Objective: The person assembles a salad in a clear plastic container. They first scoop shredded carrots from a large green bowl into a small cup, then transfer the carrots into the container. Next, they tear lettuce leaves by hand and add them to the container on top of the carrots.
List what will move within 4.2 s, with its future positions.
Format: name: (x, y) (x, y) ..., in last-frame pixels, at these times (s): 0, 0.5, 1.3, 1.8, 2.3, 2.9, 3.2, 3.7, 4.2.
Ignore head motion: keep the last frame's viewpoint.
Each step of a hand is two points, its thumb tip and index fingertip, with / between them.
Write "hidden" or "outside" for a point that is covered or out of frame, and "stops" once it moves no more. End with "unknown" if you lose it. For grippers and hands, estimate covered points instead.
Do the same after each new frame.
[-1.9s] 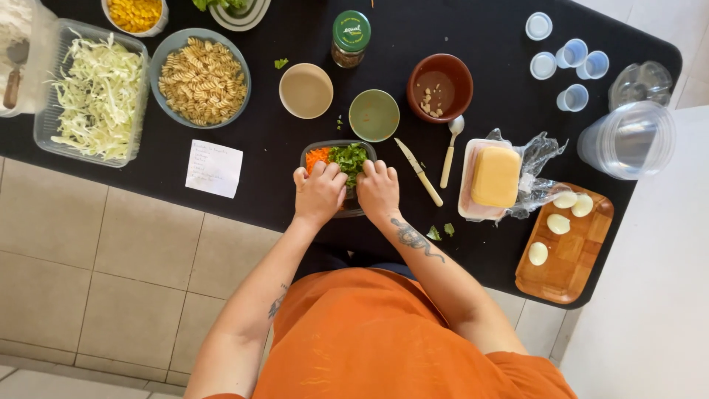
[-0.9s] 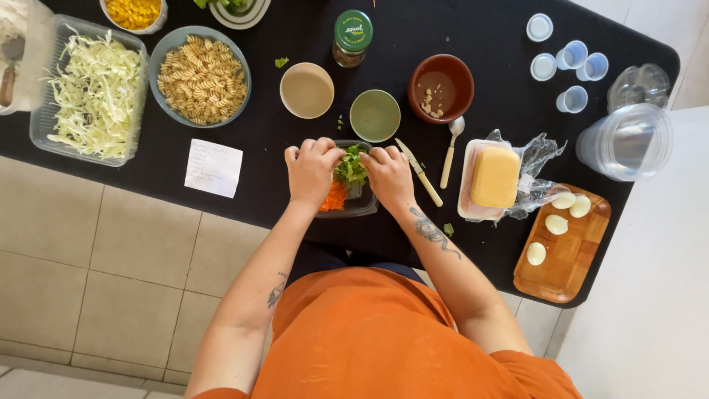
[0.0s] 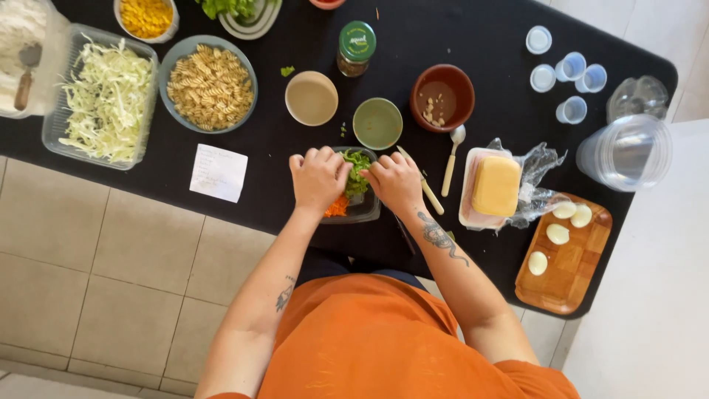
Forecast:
knife with cream handle: (422, 182) (422, 182) (422, 182) (422, 182) (422, 182) (425, 179) (429, 182) (363, 171) (365, 164)
green lettuce leaf: hidden outside outside outside (290, 99) (320, 193) (333, 194) (354, 184) (353, 172)
left hand: (348, 165)/(338, 166) (296, 158)/(295, 140) outside (208, 5)/outside (295, 97)/(314, 88) (311, 178)/(329, 175) (333, 186)/(327, 170) (358, 176)/(357, 173) (351, 170)/(348, 168)
right hand: (364, 171)/(377, 174) (367, 170)/(358, 159) (283, 49)/(281, 44) outside (300, 125)/(290, 96) (427, 196)/(435, 178) (433, 201)/(435, 187) (358, 177)/(368, 191) (374, 164)/(369, 192)

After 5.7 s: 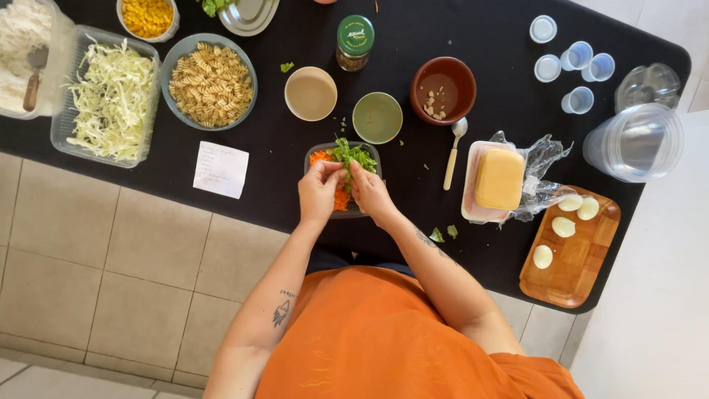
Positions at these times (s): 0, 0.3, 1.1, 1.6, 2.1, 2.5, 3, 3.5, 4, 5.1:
knife with cream handle: (352, 166) (349, 164) (355, 161) (351, 161) (351, 161) (359, 173) (356, 171) (348, 168) (402, 169) (393, 171)
left hand: (344, 170)/(342, 166) (347, 168)/(345, 168) (347, 165)/(346, 164) (348, 171)/(347, 167) (349, 167)/(346, 163) (345, 164)/(340, 158) (351, 162)/(349, 160) (368, 179)/(353, 177) (358, 154)/(355, 136) (348, 170)/(344, 148)
right hand: (352, 159)/(357, 188) (351, 170)/(356, 188) (361, 157)/(364, 187) (353, 161)/(358, 189) (351, 158)/(358, 186) (358, 158)/(362, 182) (374, 151)/(369, 187) (368, 153)/(365, 193) (407, 177)/(409, 168) (375, 125)/(376, 123)

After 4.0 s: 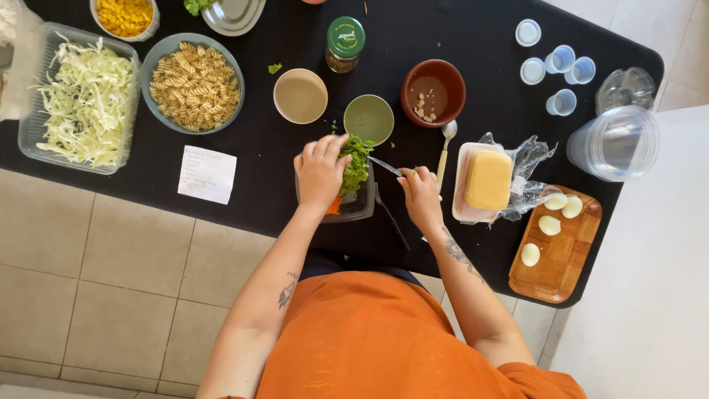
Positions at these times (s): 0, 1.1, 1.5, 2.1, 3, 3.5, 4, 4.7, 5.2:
knife with cream handle: (401, 174) (403, 195) stops
pile of chopped lettuce: (354, 163) (351, 170) (347, 170) stops
left hand: (351, 157)/(347, 138) (340, 173)/(336, 151) (338, 188)/(340, 156) (339, 178)/(340, 157) (338, 183)/(343, 169) (333, 171)/(334, 156) (332, 164)/(334, 151) (330, 168)/(328, 158) (338, 165)/(336, 162)
right hand: (399, 179)/(401, 170) (365, 126)/(367, 124) (358, 197)/(350, 162) (351, 168)/(350, 163) (356, 175)/(355, 167) (363, 164)/(367, 155) (358, 170)/(360, 164) (352, 164)/(353, 162) (355, 160)/(356, 156)

